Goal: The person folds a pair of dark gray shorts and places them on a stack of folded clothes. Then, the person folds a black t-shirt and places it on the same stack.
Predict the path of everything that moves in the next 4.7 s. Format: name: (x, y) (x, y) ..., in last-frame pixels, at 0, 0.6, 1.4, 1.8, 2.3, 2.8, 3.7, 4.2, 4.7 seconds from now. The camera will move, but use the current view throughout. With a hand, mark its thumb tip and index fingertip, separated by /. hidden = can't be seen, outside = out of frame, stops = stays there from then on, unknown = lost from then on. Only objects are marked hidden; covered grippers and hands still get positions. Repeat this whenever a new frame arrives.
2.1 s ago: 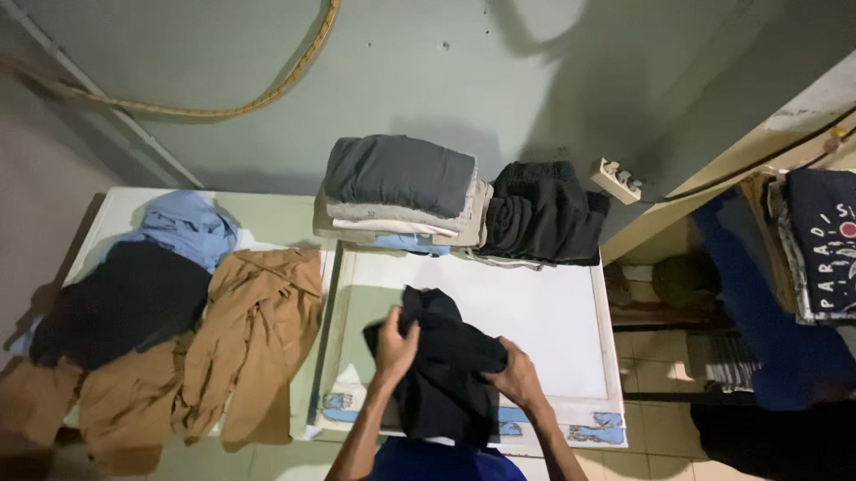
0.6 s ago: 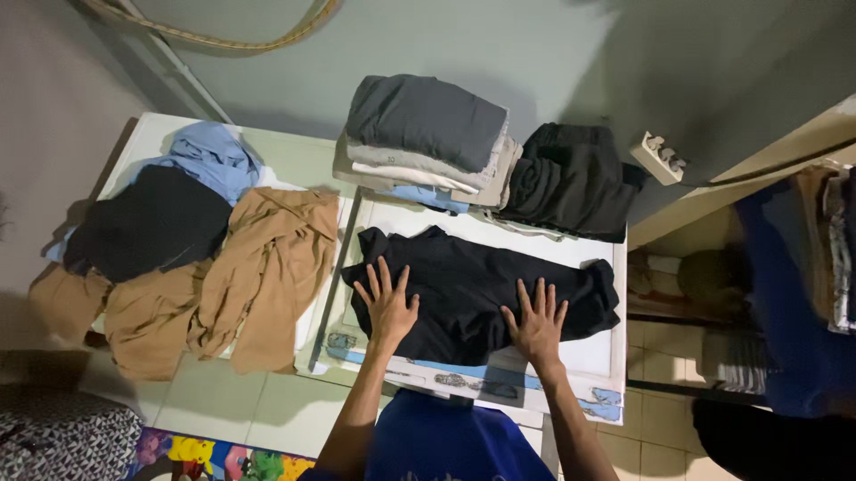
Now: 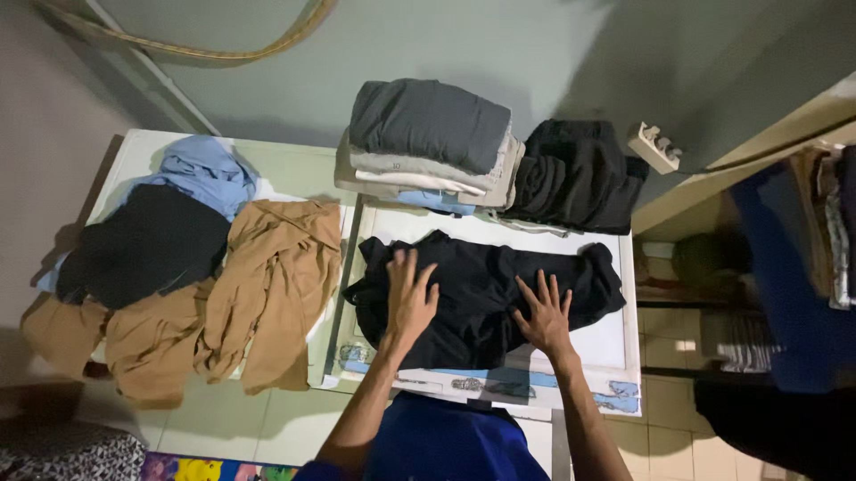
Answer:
black t-shirt with small white logo: (479, 297) (482, 299) (472, 289) (478, 284) (477, 274) (481, 269) (489, 267) stops
left hand: (436, 285)/(431, 264) (444, 239)/(441, 235) (424, 222)/(419, 212) (446, 288)/(446, 257) (451, 300)/(446, 264) (446, 296)/(442, 260) (463, 323)/(464, 288) (454, 274)/(445, 286) (471, 338)/(468, 293)
right hand: (514, 313)/(520, 280) (519, 298)/(531, 273) (579, 246)/(582, 230) (508, 288)/(522, 261) (504, 299)/(512, 270) (500, 277)/(504, 262) (496, 306)/(500, 304) (487, 312)/(495, 282) (510, 288)/(511, 298)

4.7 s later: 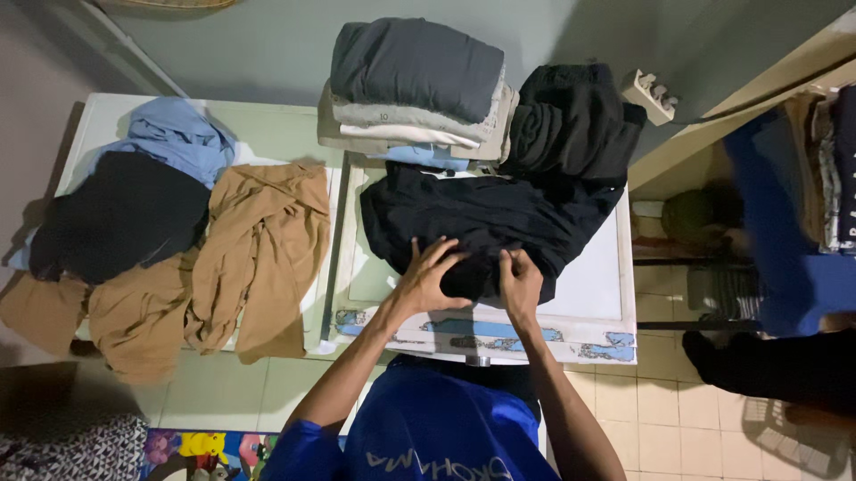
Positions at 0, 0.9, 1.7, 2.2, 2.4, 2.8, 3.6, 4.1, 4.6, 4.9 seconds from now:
black t-shirt with small white logo: (484, 227) (486, 232) (485, 230) (483, 231) (480, 231) (479, 238) (478, 254) (497, 275) (479, 244) (475, 257)
left hand: (466, 303)/(462, 258) (460, 272)/(459, 262) (463, 268)/(460, 250) (425, 227)/(425, 217) (427, 228)/(422, 220) (419, 233)/(416, 232) (426, 304)/(418, 283) (446, 283)/(437, 271) (391, 245)/(374, 222) (450, 245)/(461, 220)
right hand: (506, 251)/(506, 262) (503, 258)/(507, 261) (491, 255)/(499, 255) (518, 255)/(519, 254) (529, 246)/(529, 246) (498, 275)/(509, 253) (473, 285)/(480, 281) (510, 251)/(521, 253) (471, 245)/(486, 221) (476, 245)/(473, 234)

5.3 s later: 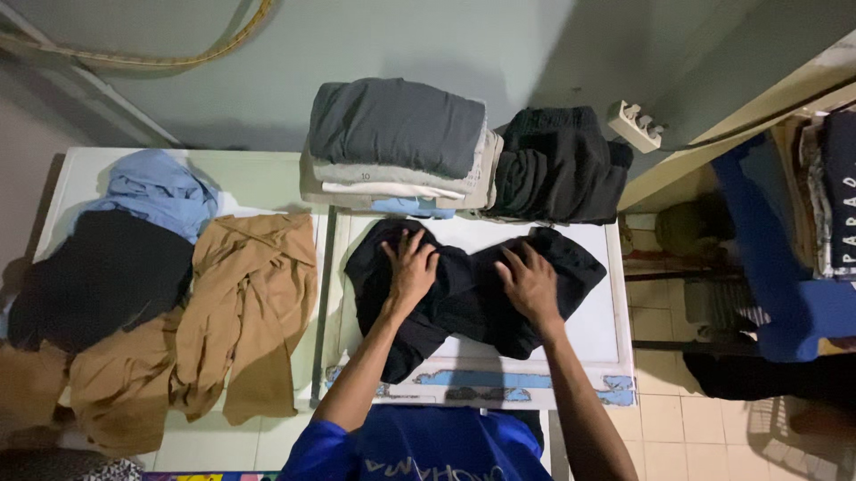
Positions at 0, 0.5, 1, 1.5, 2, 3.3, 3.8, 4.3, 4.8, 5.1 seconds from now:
left hand: (437, 254)/(431, 249) (398, 244)/(394, 241) (442, 290)/(423, 255) (428, 340)/(421, 278) (441, 275)/(450, 267) (440, 284)/(435, 277) (438, 299)/(443, 277) (416, 270)/(412, 246) (413, 257)/(404, 244) (423, 244)/(415, 230)
right hand: (498, 264)/(503, 243) (533, 293)/(549, 270) (482, 302)/(495, 279) (501, 276)/(503, 270) (513, 285)/(519, 273) (494, 301)/(494, 287) (496, 298)/(498, 294) (522, 287)/(529, 275) (529, 292)/(543, 270) (498, 286)/(506, 274)

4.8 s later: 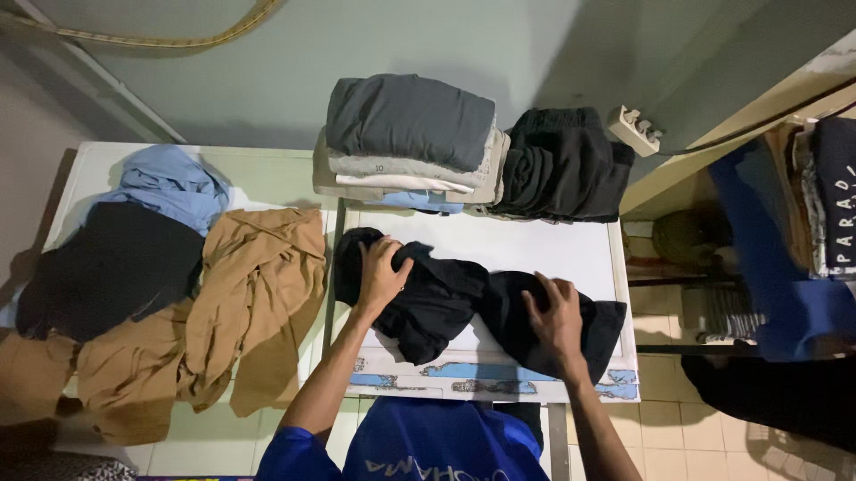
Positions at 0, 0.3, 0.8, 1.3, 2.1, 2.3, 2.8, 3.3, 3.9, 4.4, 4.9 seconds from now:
left hand: (411, 260)/(402, 247) (421, 246)/(415, 232) (413, 251)/(407, 241) (393, 259)/(388, 255) (412, 232)/(397, 231) (397, 232)/(382, 235) (387, 234)/(373, 241) (438, 267)/(437, 251) (443, 256)/(442, 250) (468, 259)/(463, 254) (438, 246)/(427, 241)
right hand: (524, 293)/(537, 273) (494, 288)/(502, 276) (528, 278)/(521, 272) (535, 270)/(529, 266) (451, 263)/(457, 255) (456, 259)/(457, 250) (485, 279)/(481, 264) (475, 277)/(473, 261) (504, 271)/(497, 262) (471, 273)/(482, 259) (492, 289)/(499, 278)

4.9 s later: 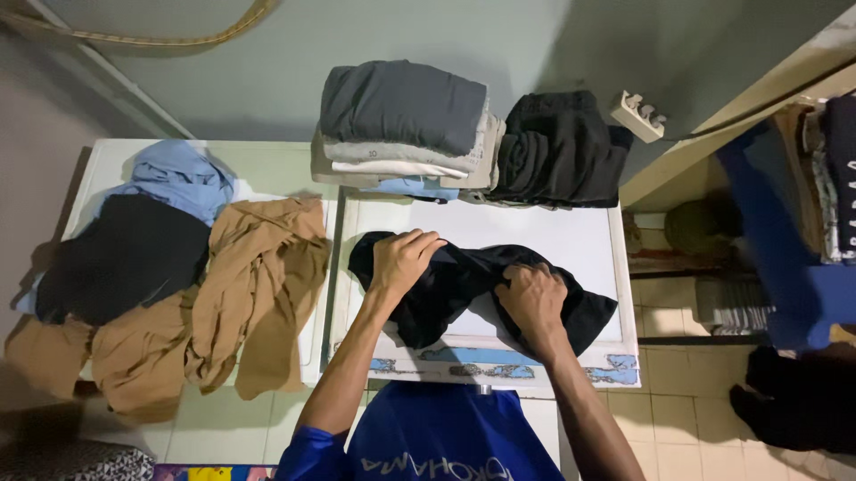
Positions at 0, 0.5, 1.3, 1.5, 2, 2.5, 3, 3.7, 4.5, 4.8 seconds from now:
black t-shirt with small white logo: (476, 279) (478, 285) (476, 284) (471, 292) (473, 303) (479, 293) (482, 279) (471, 278) (477, 272) (477, 270)
left hand: (445, 243)/(435, 238) (417, 250)/(418, 237) (443, 285)/(451, 260) (430, 296)/(436, 275) (395, 274)/(403, 251) (379, 252)/(386, 235) (379, 225)/(371, 212) (424, 278)/(404, 239) (441, 256)/(424, 207) (451, 274)/(437, 242)
right hand: (500, 286)/(507, 275) (556, 280)/(550, 271) (552, 279)/(554, 280) (535, 297)/(532, 302) (557, 281)/(562, 282) (600, 303)/(598, 294) (621, 243)/(628, 236) (525, 276)/(548, 245) (522, 254)/(547, 224) (528, 264)/(549, 239)

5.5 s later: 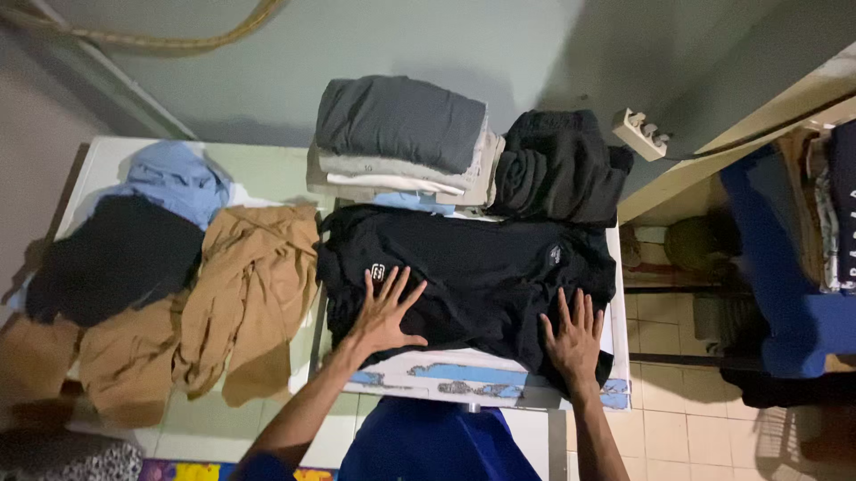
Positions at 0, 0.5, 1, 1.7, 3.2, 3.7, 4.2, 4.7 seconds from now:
black t-shirt with small white logo: (468, 283) (472, 283) (475, 278) (488, 289) (474, 309) (461, 307) (441, 297) (437, 296)
left hand: (426, 346)/(424, 282) (437, 347)/(439, 308) (446, 341)/(443, 333) (447, 350)/(445, 351) (446, 351)/(446, 328) (356, 350)/(335, 331) (349, 352)/(336, 322) (332, 338)/(337, 315)
right hand: (543, 318)/(562, 289) (547, 317)/(565, 292) (542, 364)/(554, 345) (586, 350)/(593, 352) (540, 353)/(541, 348) (426, 357)/(422, 350) (372, 353)/(366, 333) (368, 345)/(376, 324)

